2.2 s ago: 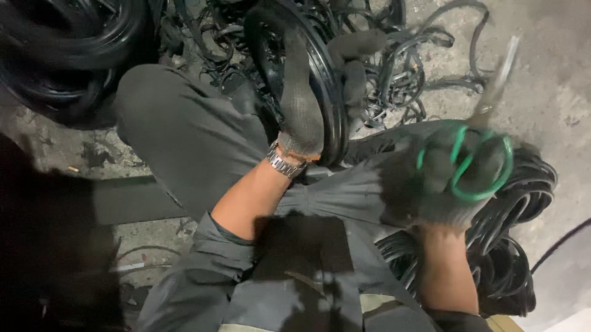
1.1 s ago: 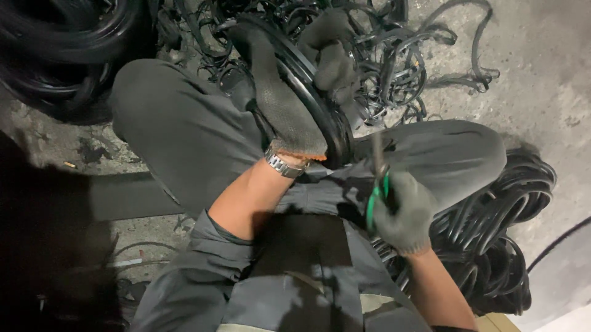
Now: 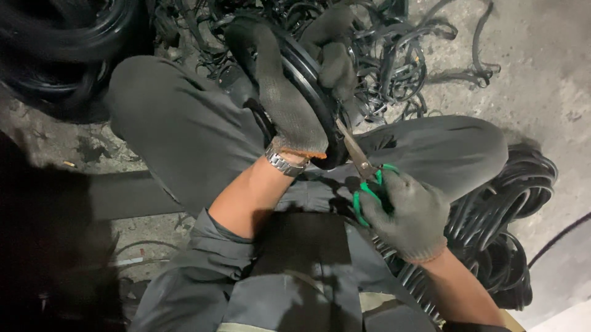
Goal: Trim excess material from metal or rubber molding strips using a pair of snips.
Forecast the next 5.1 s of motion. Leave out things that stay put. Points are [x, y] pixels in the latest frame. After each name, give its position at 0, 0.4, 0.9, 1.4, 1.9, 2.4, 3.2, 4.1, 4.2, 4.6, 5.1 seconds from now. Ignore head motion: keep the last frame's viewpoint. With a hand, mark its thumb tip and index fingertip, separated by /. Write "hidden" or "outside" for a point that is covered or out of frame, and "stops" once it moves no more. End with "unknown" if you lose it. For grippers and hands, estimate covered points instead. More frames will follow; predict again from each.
green-handled scissors: [366, 168] [365, 173] [363, 169] [361, 164] [362, 157] [365, 154] [383, 141] [412, 141] [379, 134] [423, 130] [386, 127]
black rubber molding ring: [295, 85] [296, 85] [298, 85] [298, 85] [298, 82] [301, 83] [313, 79] [344, 87] [340, 86] [334, 80] [333, 83]
left hand: [272, 43]/[329, 71] [273, 42]/[329, 73] [272, 44]/[343, 40] [277, 45]/[349, 37] [284, 44]/[356, 38] [308, 42]/[374, 56] [338, 55]/[402, 85] [346, 47]/[394, 65] [326, 64]/[364, 82] [319, 39]/[388, 58] [316, 60]/[344, 52]
right hand: [361, 192]/[377, 178] [360, 197]/[376, 181] [358, 195]/[376, 175] [358, 193]/[380, 173] [357, 187]/[376, 166] [363, 188]/[383, 161] [381, 170]/[395, 153] [378, 154]/[407, 133] [361, 160]/[386, 145] [389, 143]/[407, 130] [359, 138]/[376, 124]

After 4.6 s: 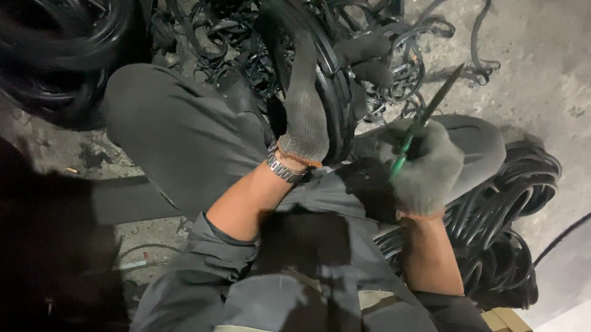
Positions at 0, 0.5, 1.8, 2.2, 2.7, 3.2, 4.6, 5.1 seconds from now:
green-handled scissors: [417, 124] [379, 124] [399, 127] [371, 138] [362, 177] [358, 178] [355, 172] [353, 163]
black rubber molding ring: [321, 78] [324, 81] [322, 79] [317, 77] [285, 94] [290, 87] stops
left hand: [303, 38]/[375, 53] [305, 58]/[333, 49] [333, 92]/[333, 56] [271, 43]/[340, 18] [265, 45]/[330, 20] [251, 118]/[288, 108] [262, 111]/[295, 103] [266, 135]/[302, 127]
right hand: [384, 139]/[401, 125] [352, 136]/[369, 120] [382, 128]/[399, 108] [339, 160]/[358, 140] [361, 197]/[371, 182] [356, 201]/[368, 180] [349, 196]/[365, 182] [350, 190]/[364, 170]

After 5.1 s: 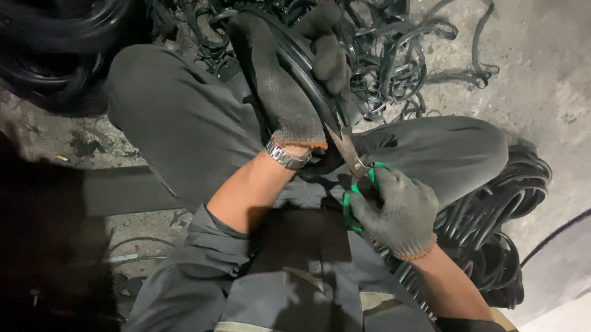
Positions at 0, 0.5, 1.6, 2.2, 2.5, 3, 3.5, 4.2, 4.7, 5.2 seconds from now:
green-handled scissors: [357, 166] [358, 162] [365, 167] [368, 160] [371, 164] [373, 162] [375, 155] [386, 146] [439, 112] [375, 160]
black rubber molding ring: [295, 83] [296, 83] [296, 84] [297, 85] [299, 84] [300, 84] [306, 81] [311, 75] [329, 69] [329, 91]
left hand: [269, 134]/[305, 128] [259, 162]/[296, 155] [266, 92]/[320, 86] [286, 39]/[352, 33] [290, 41]/[355, 42] [299, 48]/[363, 52] [325, 61]/[380, 75] [328, 68]/[404, 84] [342, 92]/[393, 105] [311, 73]/[348, 87]
right hand: [353, 193]/[368, 173] [353, 189]/[370, 164] [362, 197]/[376, 174] [364, 191]/[383, 173] [368, 194]/[387, 185] [368, 191]/[387, 176] [370, 186]/[396, 161] [382, 177]/[408, 158] [420, 139]/[429, 125] [348, 180]/[360, 154]

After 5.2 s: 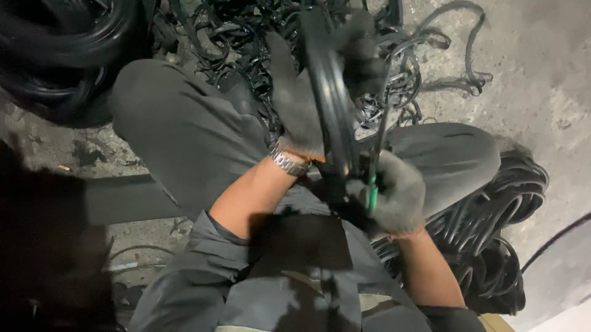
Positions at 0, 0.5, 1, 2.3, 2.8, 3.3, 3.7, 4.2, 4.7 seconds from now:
green-handled scissors: [375, 161] [359, 170] [353, 168] [361, 167] [359, 162] [361, 166] [359, 158] [361, 153] [384, 145]
black rubber molding ring: [329, 92] [305, 84] [300, 84] [296, 82] [294, 82] [296, 83] [292, 81] [293, 81] [326, 59]
left hand: [311, 75]/[348, 88] [263, 42]/[353, 23] [271, 49]/[344, 52] [282, 62]/[337, 70] [284, 58]/[348, 58] [288, 53]/[356, 41] [288, 56]/[368, 51] [284, 55]/[367, 51] [317, 57]/[354, 50]
right hand: [349, 181]/[360, 155] [350, 196]/[367, 187] [343, 194]/[369, 175] [354, 194]/[373, 175] [354, 192]/[378, 170] [360, 187]/[371, 172] [351, 187]/[377, 163] [358, 181]/[376, 167] [374, 175]/[388, 159]

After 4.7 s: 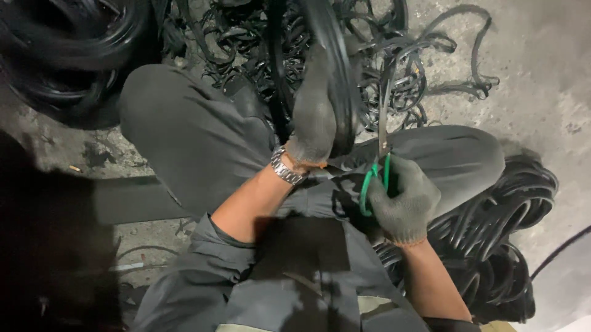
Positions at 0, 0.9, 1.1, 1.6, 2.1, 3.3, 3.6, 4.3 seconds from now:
green-handled scissors: [383, 146] [355, 160] [354, 160] [378, 143] [356, 170] [365, 145] [382, 119] [339, 161]
black rubber molding ring: [323, 60] [336, 62] [335, 64] [351, 69] [335, 70] [340, 69] [352, 70] [326, 71]
left hand: [314, 58]/[352, 51] [326, 64]/[341, 56] [323, 61]/[338, 55] [349, 92]/[354, 70] [321, 95]/[327, 71] [338, 100]/[340, 80] [344, 93]/[354, 79] [311, 70]/[313, 46]
right hand: [374, 175]/[387, 160] [350, 186]/[364, 171] [348, 185]/[365, 171] [375, 167]/[382, 159] [352, 188]/[362, 178] [357, 177]/[363, 164] [382, 147]/[387, 139] [338, 180]/[347, 168]

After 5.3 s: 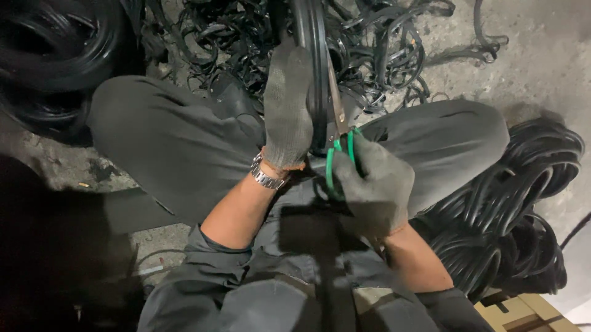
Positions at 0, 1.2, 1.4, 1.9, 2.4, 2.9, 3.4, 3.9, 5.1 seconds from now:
green-handled scissors: [340, 120] [327, 151] [329, 148] [329, 142] [354, 112] [342, 153] [331, 155] [332, 144] [334, 150]
black rubber molding ring: [310, 57] [296, 56] [299, 56] [301, 57] [315, 57] [310, 58] [301, 58] [303, 58] [306, 59]
left hand: [310, 83]/[306, 54] [300, 90]/[292, 66] [294, 82]/[289, 59] [302, 92]/[304, 73] [317, 67]/[327, 49] [296, 67]/[309, 61] [305, 93]/[297, 70] [304, 74]/[295, 47] [308, 94]/[297, 66]
right hand: [334, 154]/[343, 138] [322, 180]/[333, 168] [326, 175]/[334, 164] [329, 172]/[337, 158] [350, 145]/[357, 137] [341, 176]/[349, 162] [328, 181]/[337, 164] [330, 173]/[338, 165] [333, 178]/[342, 167]

